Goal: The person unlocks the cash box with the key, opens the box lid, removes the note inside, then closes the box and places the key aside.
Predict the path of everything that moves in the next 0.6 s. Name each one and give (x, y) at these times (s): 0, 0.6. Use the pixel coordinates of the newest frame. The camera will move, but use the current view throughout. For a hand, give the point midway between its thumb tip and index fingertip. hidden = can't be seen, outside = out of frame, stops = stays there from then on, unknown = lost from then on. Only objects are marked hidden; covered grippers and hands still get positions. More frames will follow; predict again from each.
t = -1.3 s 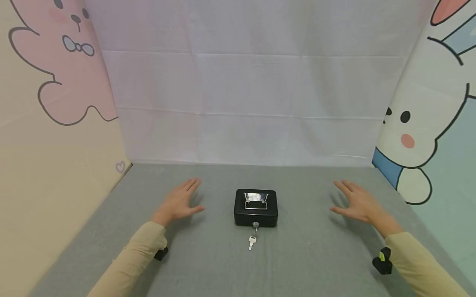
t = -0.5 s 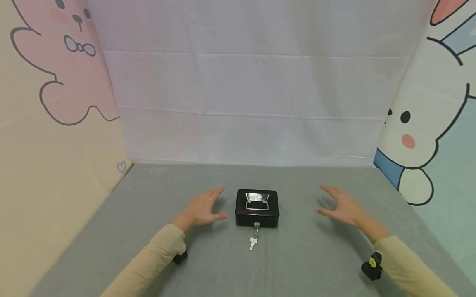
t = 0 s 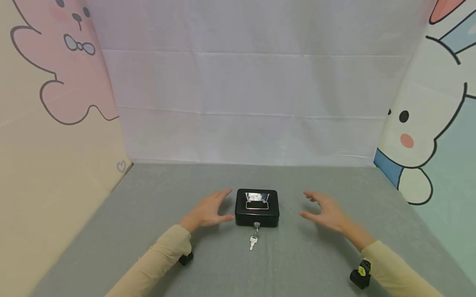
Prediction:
right hand: (301, 203) (282, 214)

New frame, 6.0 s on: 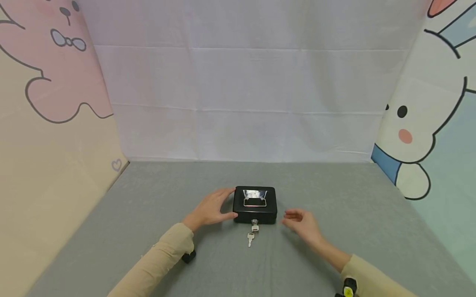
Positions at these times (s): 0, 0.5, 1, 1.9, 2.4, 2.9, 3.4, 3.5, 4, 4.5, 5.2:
left hand: (235, 201) (235, 202) (233, 202) (233, 203) (234, 200) (234, 193) (234, 188) (233, 187) (234, 184) (234, 182) (232, 173)
right hand: (282, 217) (278, 209) (272, 210) (271, 208) (272, 204) (272, 198) (273, 189) (273, 187) (274, 185) (274, 184) (274, 175)

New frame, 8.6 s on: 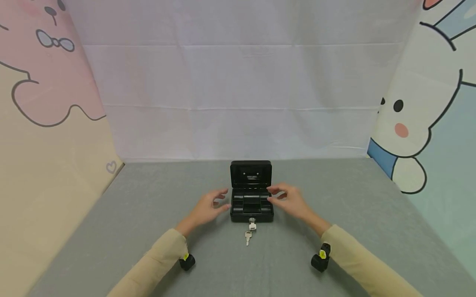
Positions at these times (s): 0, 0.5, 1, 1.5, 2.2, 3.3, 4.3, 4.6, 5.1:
black coin tray: (251, 202) (251, 202) (251, 202) (252, 202) (251, 199) (276, 189) (303, 186) stops
left hand: (228, 198) (232, 210) stops
right hand: (266, 194) (253, 203) (251, 204) (251, 205) (250, 201) (278, 192) (304, 189) stops

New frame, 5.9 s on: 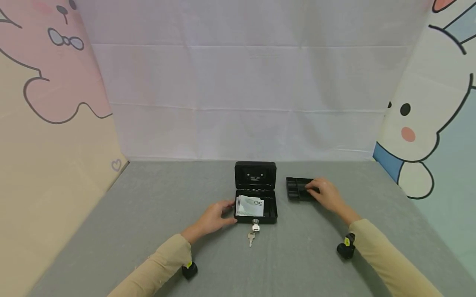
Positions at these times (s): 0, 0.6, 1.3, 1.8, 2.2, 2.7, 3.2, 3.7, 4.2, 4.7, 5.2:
green 50 banknote: (250, 206) (250, 206) (250, 206) (250, 206) (250, 206) (252, 205) (253, 204) (255, 202) (263, 194) (273, 194) (293, 201)
right hand: (305, 190) (283, 193) (254, 200) (251, 202) (252, 201) (255, 198) (257, 198) (259, 194) (269, 185) (280, 185) (299, 192)

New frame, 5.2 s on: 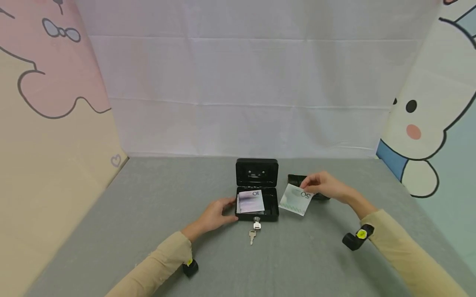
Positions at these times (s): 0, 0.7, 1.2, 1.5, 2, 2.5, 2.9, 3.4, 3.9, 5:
green 50 banknote: (295, 200) (295, 213) (293, 213) stops
right hand: (301, 190) (296, 201) (293, 201) (293, 200) (292, 193) (276, 194) (263, 197) (261, 199) (260, 199) (256, 199)

